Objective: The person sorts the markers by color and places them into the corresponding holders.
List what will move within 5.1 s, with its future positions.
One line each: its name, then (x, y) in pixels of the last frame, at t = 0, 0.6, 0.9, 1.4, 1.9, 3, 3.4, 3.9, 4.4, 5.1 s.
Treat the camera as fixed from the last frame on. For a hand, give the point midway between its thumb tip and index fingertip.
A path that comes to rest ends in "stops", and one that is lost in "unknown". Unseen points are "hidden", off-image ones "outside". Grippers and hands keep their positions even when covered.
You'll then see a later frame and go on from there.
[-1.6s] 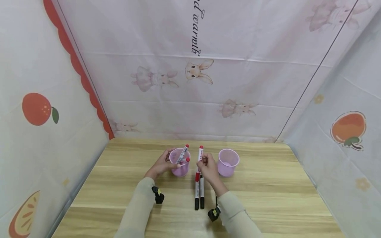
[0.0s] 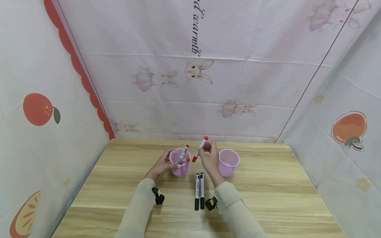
red-capped white marker: (200, 149) (197, 147) (195, 148) (191, 152) (190, 153) (187, 159) (187, 159) (187, 159) (185, 162) (185, 162)
right hand: (199, 147) (197, 144) (195, 145) (191, 149) (189, 151) (186, 157) (187, 157) (187, 158) (189, 159) (192, 165)

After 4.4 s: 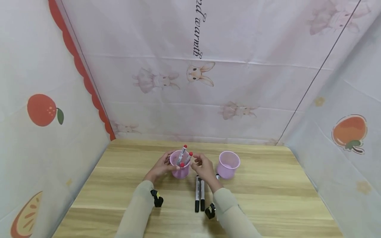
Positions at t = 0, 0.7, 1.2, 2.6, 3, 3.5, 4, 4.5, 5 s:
left hand: (174, 159) (174, 159) (173, 160) (173, 159) (171, 163) (170, 170) (172, 174) (175, 179) (181, 181)
right hand: (189, 160) (193, 166) (199, 167) (224, 171) (229, 171) (235, 169) (233, 166) (231, 163) (229, 160)

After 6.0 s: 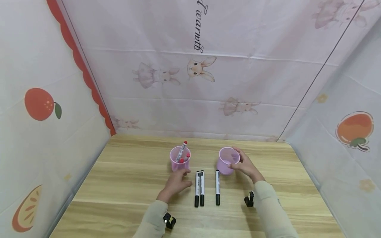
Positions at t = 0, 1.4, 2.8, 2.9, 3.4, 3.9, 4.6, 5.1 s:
black-capped white marker: (197, 188) (197, 189) (196, 188) (195, 188) (195, 188) (198, 185) (202, 176) (204, 167)
left hand: (189, 177) (194, 178) (196, 178) (196, 179) (196, 177) (198, 174) (201, 170) (201, 161)

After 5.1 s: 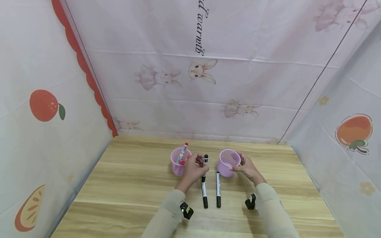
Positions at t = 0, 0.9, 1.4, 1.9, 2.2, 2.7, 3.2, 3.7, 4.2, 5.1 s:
black-capped white marker: (205, 169) (210, 161) (212, 156) (213, 154) (215, 153) (216, 153) (219, 153) (220, 156) (221, 157) (224, 158)
left hand: (202, 163) (205, 157) (206, 152) (208, 150) (208, 149) (210, 149) (212, 149) (214, 153) (215, 155) (216, 156)

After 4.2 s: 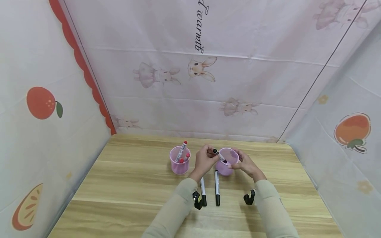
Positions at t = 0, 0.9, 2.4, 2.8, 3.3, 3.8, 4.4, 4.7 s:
left hand: (215, 154) (215, 155) (214, 161) (212, 165) (207, 168) (204, 175) (202, 178) (200, 177)

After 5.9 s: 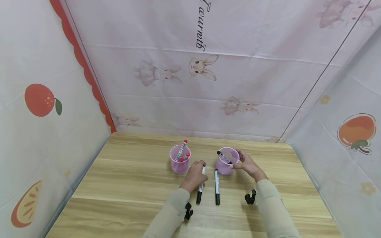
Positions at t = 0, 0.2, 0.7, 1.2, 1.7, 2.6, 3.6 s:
black-capped white marker: (201, 184) (202, 182) (203, 179) (205, 175) (208, 171) (207, 164) (209, 156)
left hand: (204, 171) (205, 169) (205, 166) (206, 161) (206, 158) (205, 155) (205, 149)

